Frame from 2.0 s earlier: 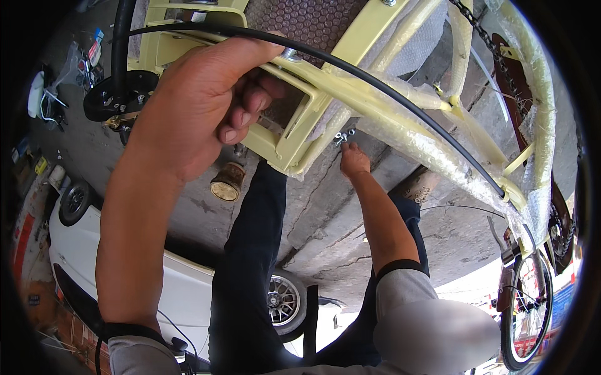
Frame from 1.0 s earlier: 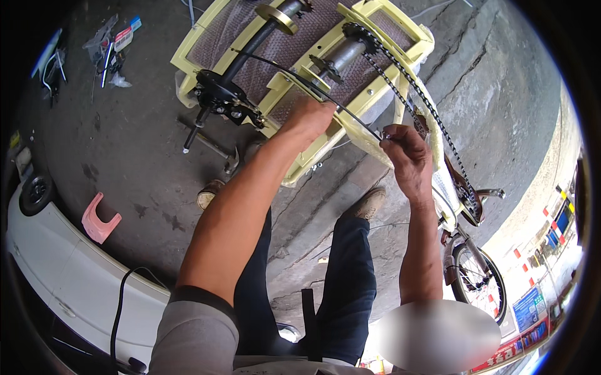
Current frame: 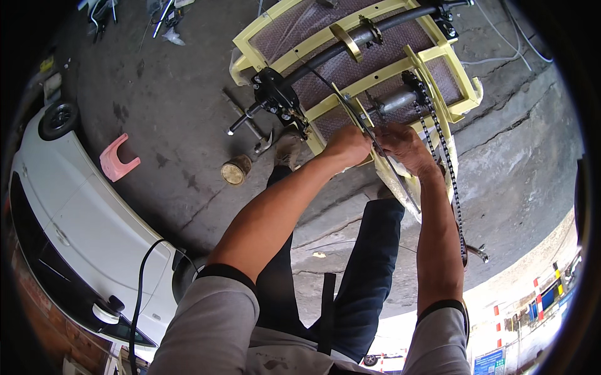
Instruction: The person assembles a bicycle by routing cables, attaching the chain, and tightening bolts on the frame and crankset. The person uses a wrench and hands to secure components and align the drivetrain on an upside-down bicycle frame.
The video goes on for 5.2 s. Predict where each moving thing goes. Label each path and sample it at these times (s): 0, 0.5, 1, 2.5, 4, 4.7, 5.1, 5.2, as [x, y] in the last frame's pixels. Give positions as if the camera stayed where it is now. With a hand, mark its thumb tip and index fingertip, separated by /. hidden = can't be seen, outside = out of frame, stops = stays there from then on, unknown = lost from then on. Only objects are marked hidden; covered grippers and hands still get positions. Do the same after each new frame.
left hand: [371, 135]/[361, 140] [377, 141]/[366, 152] [365, 148]/[362, 156] [318, 196]/[318, 191] [321, 226]/[319, 218] stops
right hand: [377, 138]/[373, 136] [380, 129]/[381, 141] [394, 119]/[379, 136] [381, 122]/[387, 130] [342, 175]/[342, 172] [335, 170]/[336, 165] [336, 171]/[336, 166] [337, 175]/[337, 171]

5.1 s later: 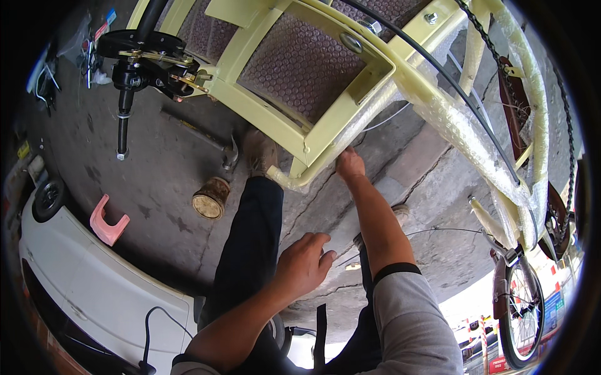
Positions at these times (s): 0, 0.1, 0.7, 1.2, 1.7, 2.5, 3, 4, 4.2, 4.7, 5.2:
handful of silver bolts and nuts: hidden [332, 163] [332, 163] [339, 190] [350, 239] [320, 240] [313, 236] [295, 222] [293, 231] [302, 236] [304, 233]
left hand: [330, 254]/[326, 240] [330, 250]/[327, 237] [332, 252]/[328, 237] [330, 251]/[324, 239] [347, 218]/[361, 220] [318, 217]/[339, 232] [301, 214]/[332, 225] [282, 206]/[305, 208] [288, 212]/[304, 218] [302, 216]/[317, 223] [306, 211]/[319, 223]
right hand: [340, 158]/[338, 151] [343, 164]/[341, 157] [327, 164]/[341, 154] [331, 163]/[336, 158] [362, 247]/[358, 222] [331, 161]/[337, 147] [331, 161]/[333, 150] [330, 164]/[331, 160] [331, 166]/[331, 162] [331, 170]/[331, 162] [350, 237]/[355, 232]

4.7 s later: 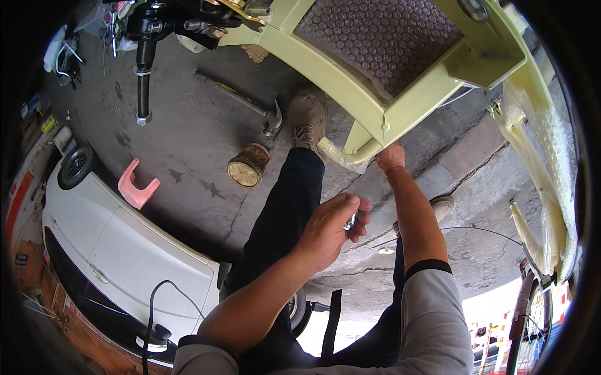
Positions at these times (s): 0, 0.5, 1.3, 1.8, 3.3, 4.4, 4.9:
clear plastic parts bag: hidden [101, 17] [101, 17] [101, 17] [101, 17] [100, 16] [71, 31]
right hand: [380, 148]/[380, 139] [401, 228]/[406, 223] unknown

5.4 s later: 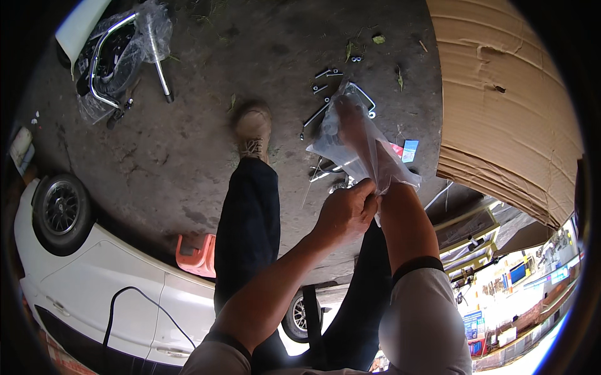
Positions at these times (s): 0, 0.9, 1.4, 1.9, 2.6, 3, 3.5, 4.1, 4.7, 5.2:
handful of silver bolts and nuts: hidden hidden hidden [440, 362] outside hidden outside outside [483, 371] [478, 370]
clear plastic parts bag: [355, 142] [360, 142] [366, 150] stops
left hand: [378, 198]/[370, 197] [369, 191]/[363, 190] [366, 183]/[359, 188] [453, 364]/[464, 343] unknown
right hand: [345, 120]/[338, 102] [330, 118]/[332, 107] [349, 154]/[345, 149] [472, 337]/[470, 328] outside unknown

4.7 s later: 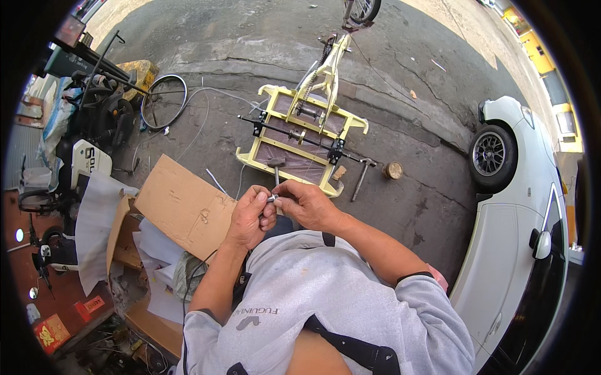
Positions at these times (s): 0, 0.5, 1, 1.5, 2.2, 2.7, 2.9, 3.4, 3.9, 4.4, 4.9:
handful of silver bolts and nuts: [270, 199] [283, 183] [251, 170] [216, 124] [186, 75] [185, 77] [197, 69] [204, 39] [217, 28] [231, 40] hidden
left hand: [263, 193]/[267, 197] [275, 174]/[278, 179] [244, 165]/[247, 169] [210, 119]/[211, 123] [186, 69]/[187, 74] [185, 69]/[186, 73] [197, 63]/[200, 65] [206, 34]/[212, 40] [220, 24]/[222, 29] [236, 36]/[235, 43] [274, 48]/[270, 50]
right hand: [280, 203]/[278, 195] [291, 187]/[290, 181] [258, 170]/[263, 169] [217, 115]/[220, 136] [191, 68]/[181, 89] [190, 73]/[191, 81] [201, 67]/[203, 73] [205, 35]/[200, 47] [228, 77]/[226, 86] [234, 173]/[231, 177] [239, 119]/[238, 125]

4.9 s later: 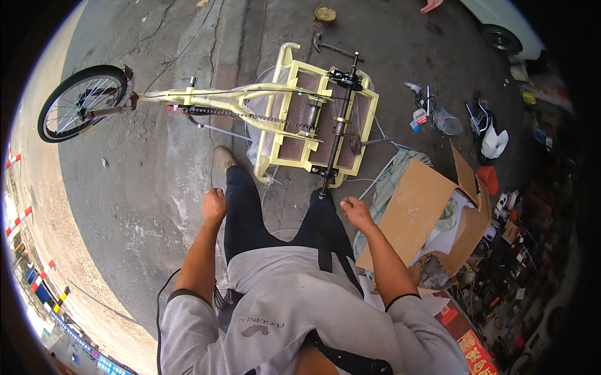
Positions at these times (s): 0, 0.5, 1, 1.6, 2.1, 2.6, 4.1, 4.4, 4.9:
brass-colored brake drum: [341, 120] [341, 120] [343, 115] [349, 89] [349, 89] [349, 89] [349, 89] [349, 89] [356, 86]
axle sprocket with steel hub: [339, 130] [339, 130] [340, 127] [347, 100] [343, 111] stops
black brake cable: [254, 91] [254, 91] [254, 91] [254, 91] [254, 91] [254, 91] [273, 90] [267, 94] [267, 94]
left hand: [219, 188]/[220, 192] [255, 196]/[254, 192] [253, 195]/[252, 191] [251, 195]/[250, 191] [251, 195]/[249, 192] [250, 195]/[249, 191] [280, 183]/[279, 186] stops
right hand: [342, 201]/[343, 199] [328, 158]/[339, 156] [334, 133]/[336, 137] [354, 105]/[359, 109] [348, 113]/[345, 114] [352, 112]/[350, 116] [339, 97]/[344, 95] [344, 108]/[353, 108] [349, 91]/[353, 95]

